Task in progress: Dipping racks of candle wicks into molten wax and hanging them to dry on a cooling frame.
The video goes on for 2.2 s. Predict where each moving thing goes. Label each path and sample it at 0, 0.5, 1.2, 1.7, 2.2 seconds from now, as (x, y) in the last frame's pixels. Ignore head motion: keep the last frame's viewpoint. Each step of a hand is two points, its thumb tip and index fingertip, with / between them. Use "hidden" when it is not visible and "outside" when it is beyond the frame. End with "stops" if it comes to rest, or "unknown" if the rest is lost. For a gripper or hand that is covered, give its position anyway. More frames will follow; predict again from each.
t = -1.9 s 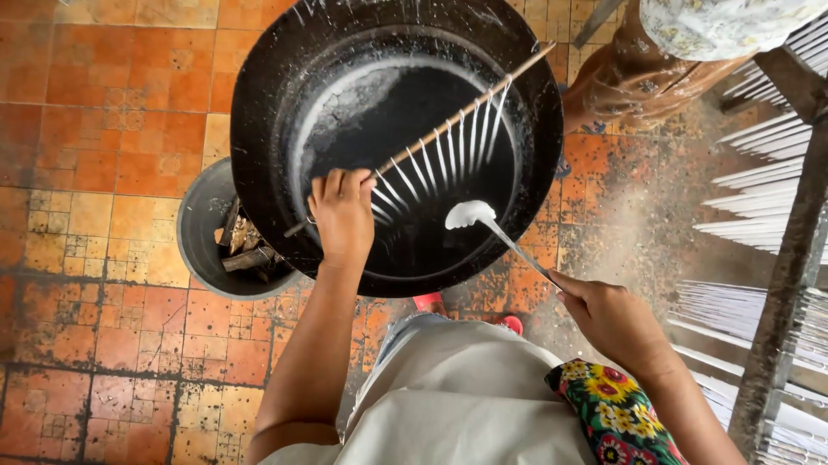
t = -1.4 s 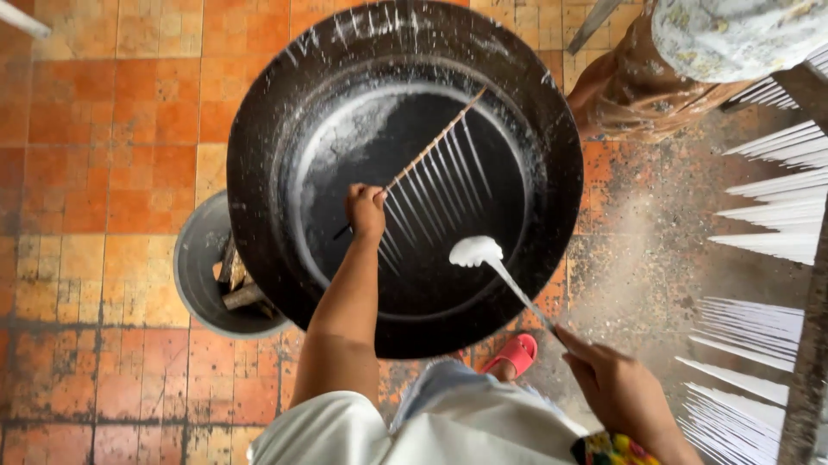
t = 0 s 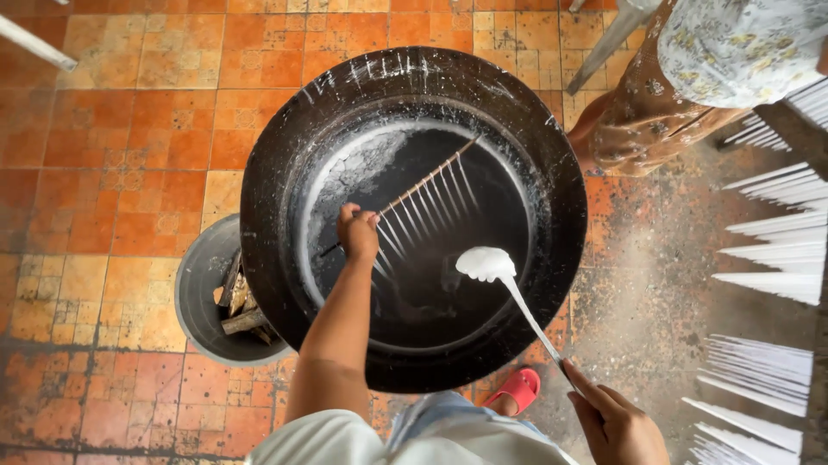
wax-coated metal ladle: (515, 294) (560, 276) (686, 142) hidden hidden
wooden rod of white candles: (417, 209) (412, 175) (387, 149) (391, 439) (376, 264)
left hand: (370, 214)/(361, 210) (352, 177)/(351, 181) (155, 67)/(157, 74) outside unknown
right hand: (575, 401)/(566, 361) (618, 390)/(606, 348) (737, 260)/(698, 279) unknown

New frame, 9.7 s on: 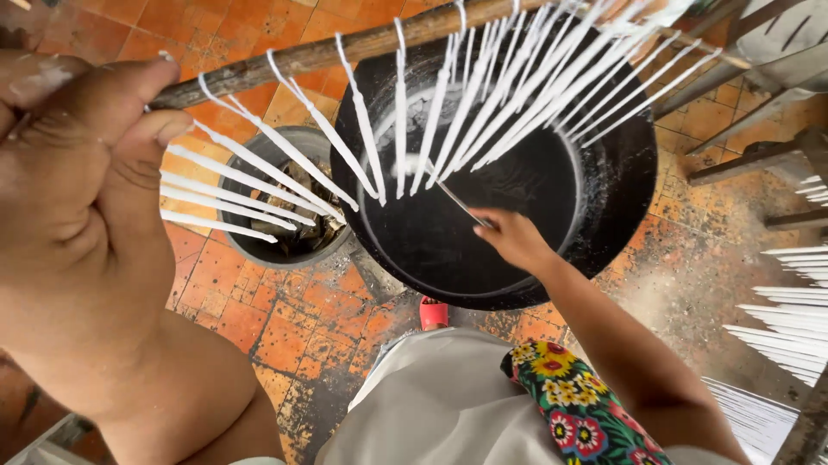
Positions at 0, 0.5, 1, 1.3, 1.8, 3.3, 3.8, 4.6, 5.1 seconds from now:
wax-coated metal ladle: (440, 185) (518, 283) (536, 299) (556, 306) (646, 346) (725, 354) (714, 347) (726, 331) outside
wooden rod of white candles: (356, 123) (526, 205) (636, 237) (630, 197) (592, 160) (488, 200) (478, 173) (482, 163) (511, 163)
left hand: (155, 95)/(152, 61) (332, 180)/(313, 128) (517, 186)/(476, 101) (493, 11)/outside outside/(451, 16) (450, 182)/(450, 186) (445, 164)/(443, 169) (445, 155)/(443, 162) (455, 144)/(451, 144)
right hand: (477, 229)/(469, 213) (558, 368)/(554, 342) (568, 385)/(561, 361) (596, 397)/(579, 371) (650, 453)/(639, 425) (651, 441)/(650, 444) (632, 426)/(642, 444) (644, 408)/(641, 404) (738, 336)/(728, 317)

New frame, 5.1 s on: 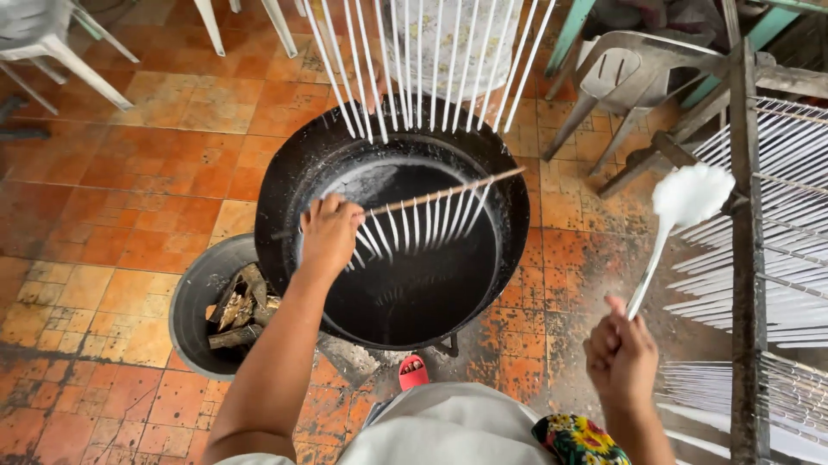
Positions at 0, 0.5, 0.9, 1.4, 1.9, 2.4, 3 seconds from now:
wax-coated metal ladle: (661, 239) (716, 110) (708, 75) (742, 85) (744, 100) (714, 139) (722, 141)
wooden rod of white candles: (411, 222) (410, 191) (405, 218) (401, 236) (402, 219) (396, 209) (410, 210)
left hand: (360, 218)/(359, 219) (316, 156)/(312, 149) (313, 166)/(308, 158) (251, 181)/(258, 144) (201, 234)/(212, 261) (312, 291)/(310, 257) (286, 304)/(294, 294)
right hand: (617, 310)/(602, 297) (653, 156)/(628, 161) (678, 106)/(634, 120) (678, 106)/(662, 123) (698, 98)/(681, 123) (727, 81)/(698, 105) (734, 86)/(704, 109)

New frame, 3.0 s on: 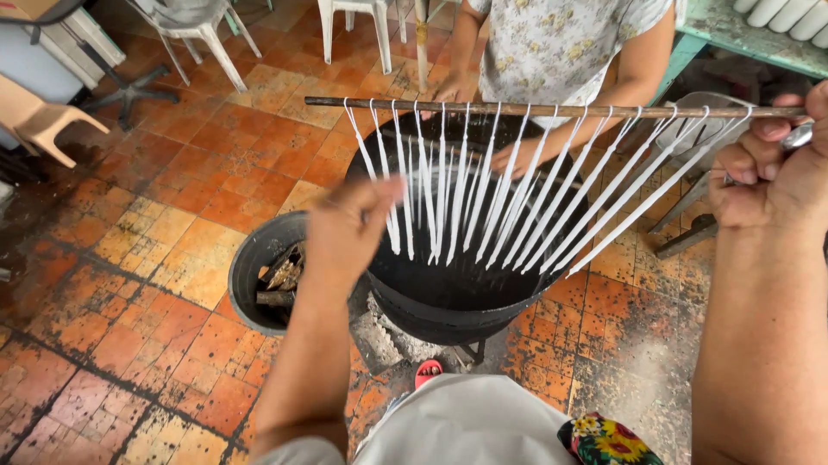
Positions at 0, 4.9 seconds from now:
wax-coated metal ladle: (800, 134) (494, 285)
right hand: (817, 87)/(786, 105) (538, 375)/(539, 344)

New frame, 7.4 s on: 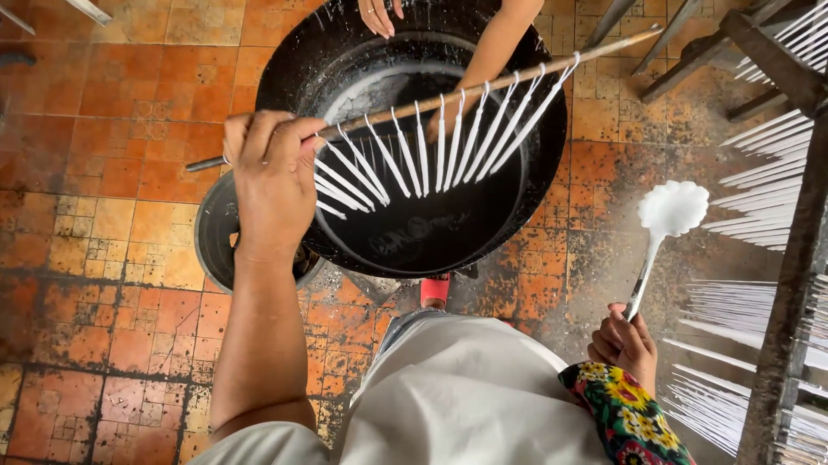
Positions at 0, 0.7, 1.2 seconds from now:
wax-coated metal ladle: (652, 252) (640, 254) (653, 277)
wooden rod of white candles: (424, 142) (437, 186) (428, 167)
left hand: (317, 132)/(323, 127) (370, 179)/(377, 177) (385, 157)/(389, 160)
right hand: (615, 313)/(612, 312) (607, 310)/(603, 312) (609, 326)/(605, 328)

